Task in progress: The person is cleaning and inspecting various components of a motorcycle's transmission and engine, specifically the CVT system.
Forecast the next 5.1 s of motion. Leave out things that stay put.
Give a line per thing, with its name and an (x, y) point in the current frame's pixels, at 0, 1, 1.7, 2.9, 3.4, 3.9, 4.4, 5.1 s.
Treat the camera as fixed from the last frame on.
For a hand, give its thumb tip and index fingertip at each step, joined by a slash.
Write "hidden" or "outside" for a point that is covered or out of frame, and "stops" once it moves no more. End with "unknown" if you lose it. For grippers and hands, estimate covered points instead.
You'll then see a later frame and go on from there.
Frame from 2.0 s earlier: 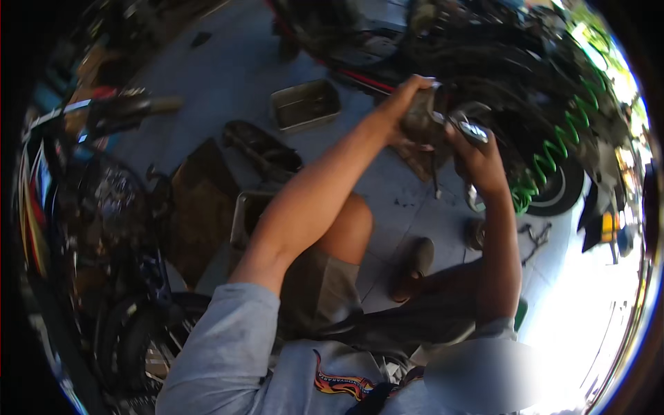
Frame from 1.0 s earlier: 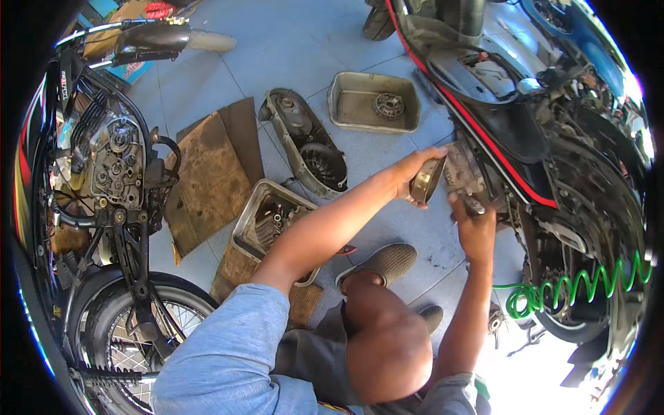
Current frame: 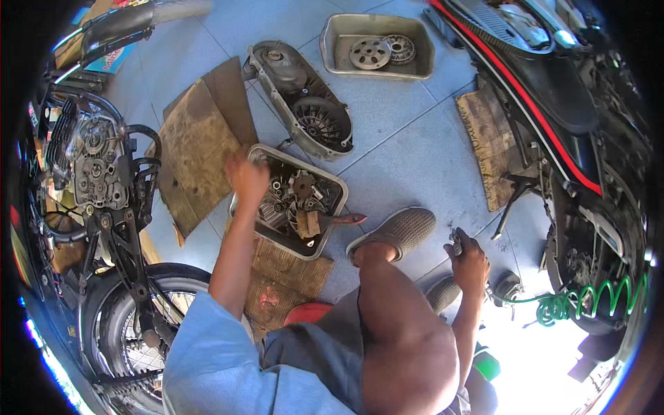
air blow gun with green coiled hose: (456, 242) (483, 315) (478, 257) stops
shallow metal wash tray with small parts: (290, 201) (382, 193) (422, 174) stops
paintbrush with red-tipped handle: (323, 221) (323, 221) (323, 221) (462, 184) (462, 198) (459, 193) (446, 190) (448, 193)
finned aluminium pulley disc: (279, 211) (279, 211) (279, 211) (408, 195) (412, 193) (405, 183) (400, 182) (409, 184)
left hand: (257, 159)/(245, 151) (335, 212)/(328, 207) (398, 198)/(403, 178) (410, 184)/(412, 165) (416, 191)/(416, 171) (407, 180)/(402, 159) (404, 174)/(397, 163) (410, 180)/(413, 159)
right hand: (449, 249)/(461, 231) (473, 304)/(482, 296) (464, 255)/(473, 251) (456, 175)/(474, 181) (446, 195)/(454, 193) (449, 191)/(455, 194) (436, 189)/(444, 192) (434, 197)/(440, 193)

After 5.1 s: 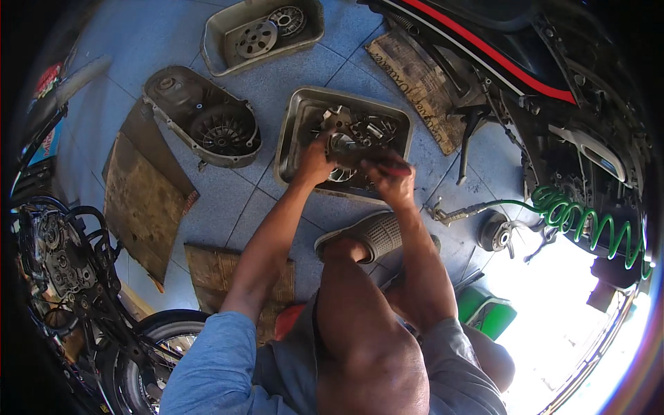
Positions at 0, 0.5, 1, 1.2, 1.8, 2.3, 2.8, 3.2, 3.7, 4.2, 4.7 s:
paintbrush with red-tipped handle: (368, 160) (367, 146) (371, 157) (381, 140) (376, 167) (383, 166) (374, 156) (376, 145) (383, 153) (358, 169) (379, 163)
finned aluminium pulley disc: (339, 159) (336, 167) (347, 172) (352, 163) (340, 148) (341, 150) (341, 148) (335, 160) stops
left hand: (338, 155)/(333, 132) (343, 165)/(343, 141) (341, 164)/(340, 140) (346, 161)/(336, 142) (333, 142)/(331, 133) (332, 153)/(326, 139) (339, 157)/(326, 146) (332, 157)/(326, 135) (328, 153)/(336, 134) (329, 149)/(332, 130) (334, 148)/(332, 123)
right hand: (364, 166)/(371, 158) (367, 148)/(374, 141) (372, 155)/(380, 148) (374, 137)/(384, 133) (375, 164)/(384, 157) (375, 162)/(385, 157) (379, 153)/(384, 157) (375, 142)/(383, 145) (378, 153)/(386, 151) (357, 171)/(362, 161) (375, 159)/(382, 153)

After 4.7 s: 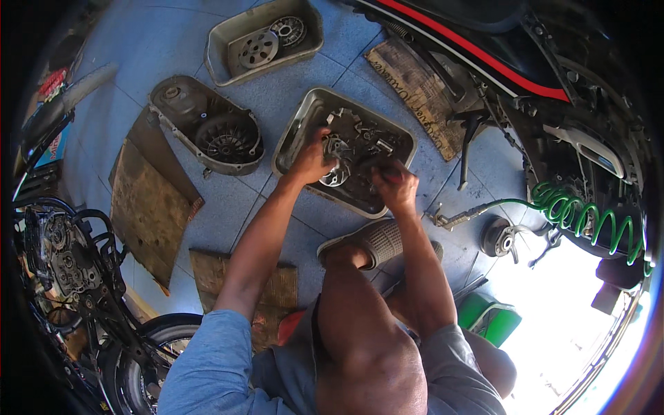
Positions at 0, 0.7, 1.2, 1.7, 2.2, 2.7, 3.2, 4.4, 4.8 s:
air blow gun with green coiled hose: (442, 221) (442, 221) (442, 221) (442, 221) (442, 221) (468, 215) (452, 247) (563, 312) (546, 324)
paintbrush with red-tipped handle: (378, 169) (375, 152) (369, 159) (364, 161) (408, 168) stops
finned aluminium pulley disc: (334, 163) (336, 165) (339, 162) (336, 167) (317, 149) (328, 156) (312, 154) (480, 139) (473, 136)
left hand: (334, 154)/(332, 130) (333, 160)/(339, 139) (332, 157)/(327, 138) (331, 153)/(325, 137) (310, 138)/(325, 142) (295, 135)/(350, 148) (317, 144)/(321, 141) (478, 100)/(482, 101) (472, 98)/(473, 106)
right hand: (373, 165)/(381, 158) (379, 148)/(388, 147) (374, 157)/(381, 155) (367, 156)/(371, 156) (405, 193)/(409, 192) (438, 218)/(435, 204) (451, 252)/(453, 231) (519, 244)/(536, 203) (510, 255)/(531, 212)

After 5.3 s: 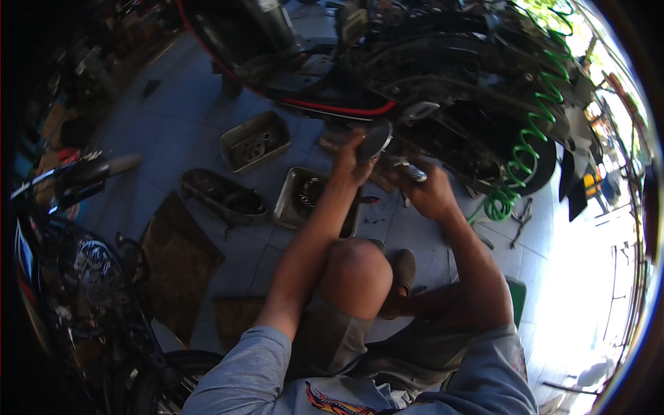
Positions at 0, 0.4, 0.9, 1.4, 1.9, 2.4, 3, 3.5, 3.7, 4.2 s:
air blow gun with green coiled hose: (411, 171) (420, 169) (436, 179) (439, 180) (433, 175) (418, 172) (389, 194) (264, 207) (251, 209) (265, 186)
finned aluminium pulley disc: (375, 140) (396, 141) (405, 157) (406, 156) (382, 160) (376, 157) (358, 137) (263, 193) (257, 193) (236, 181)
left hand: (362, 132)/(365, 131) (399, 155)/(409, 136) (402, 175)/(414, 162) (390, 167)/(408, 149) (386, 152)/(383, 147) (364, 142)/(377, 151) (350, 137)/(364, 135) (265, 195)/(260, 180) (260, 198)/(251, 178) (233, 174)/(224, 168)
right hand: (393, 178)/(402, 166) (405, 179)/(411, 166) (416, 187)/(421, 177) (419, 184)/(424, 176) (416, 176)/(419, 179) (400, 177)/(405, 168) (374, 210)/(376, 189) (267, 218)/(274, 200) (253, 225)/(259, 208) (257, 203)/(267, 193)

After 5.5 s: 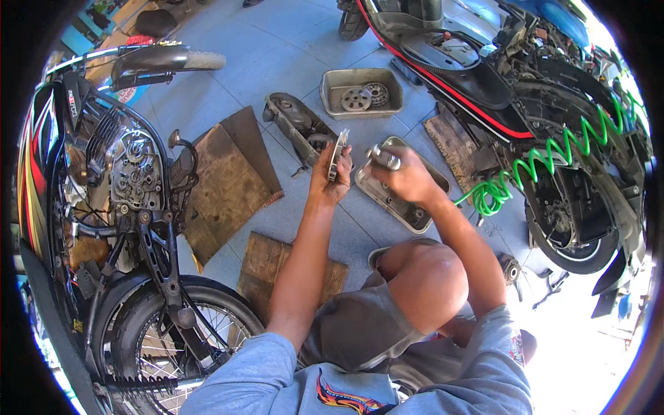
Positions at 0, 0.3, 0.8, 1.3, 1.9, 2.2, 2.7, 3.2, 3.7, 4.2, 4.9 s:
air blow gun with green coiled hose: (385, 158) (404, 167) (465, 184) (464, 179) (477, 206) stops
paintbrush with red-tipped handle: (439, 199) (439, 199) (439, 199) (439, 199) (439, 199) (439, 199) (423, 184) (418, 181) (428, 188) (428, 193) (420, 184)
finned aluminium pulley disc: (338, 155) (355, 148) (343, 91) stops
notched metal variator ramp plate: hidden hidden (407, 161) (407, 164) (397, 160) (397, 163) (402, 164) (406, 169) (405, 176) (400, 172) (397, 175)
left hand: (327, 142)/(349, 148) (344, 135)/(359, 143) (334, 88)/(332, 90) (401, 172)/(393, 158) (381, 165)/(384, 153) (389, 166)/(387, 160) (397, 174)/(395, 163) (399, 176)/(398, 169) (390, 185)/(391, 166) (400, 192)/(397, 174) (388, 183)/(386, 169)
right hand: (370, 176)/(375, 164) (390, 186)/(393, 171) (444, 248)/(450, 236) (440, 246)/(447, 233) (458, 252)/(465, 240) (454, 220)/(465, 216) (421, 186)/(426, 181) (417, 182)/(420, 177) (422, 187)/(428, 184) (424, 191)/(429, 188) (418, 184)/(422, 181)

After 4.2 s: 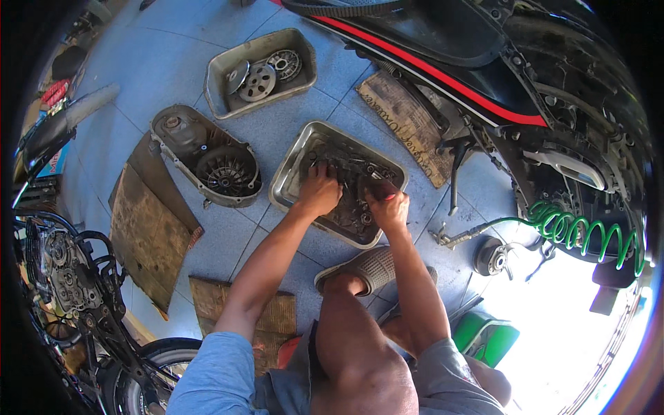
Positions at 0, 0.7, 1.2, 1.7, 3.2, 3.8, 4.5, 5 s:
air blow gun with green coiled hose: (444, 240) (444, 240) (444, 240) (444, 240) (444, 240) (449, 244) (484, 211) (484, 208)
paintbrush with red-tipped handle: (375, 188) (360, 182) (365, 179) (342, 187) (365, 206) stops
notched metal variator ramp plate: (328, 173) (323, 182) (325, 186) (316, 185) (316, 187) (368, 163) (443, 161) (447, 169)
left hand: (339, 189)/(332, 166) (319, 184)/(315, 164) (315, 188)/(315, 179) (317, 185)/(316, 176) (322, 176)/(320, 172) (370, 139)/(376, 154) (452, 140)/(445, 151) (455, 156)/(439, 159)
right hand: (368, 189)/(375, 182) (355, 186)/(362, 177) (361, 185)/(366, 175) (349, 190)/(354, 179) (388, 237)/(393, 228) (441, 249)/(444, 228) (438, 198)/(450, 186) (440, 198)/(450, 188)

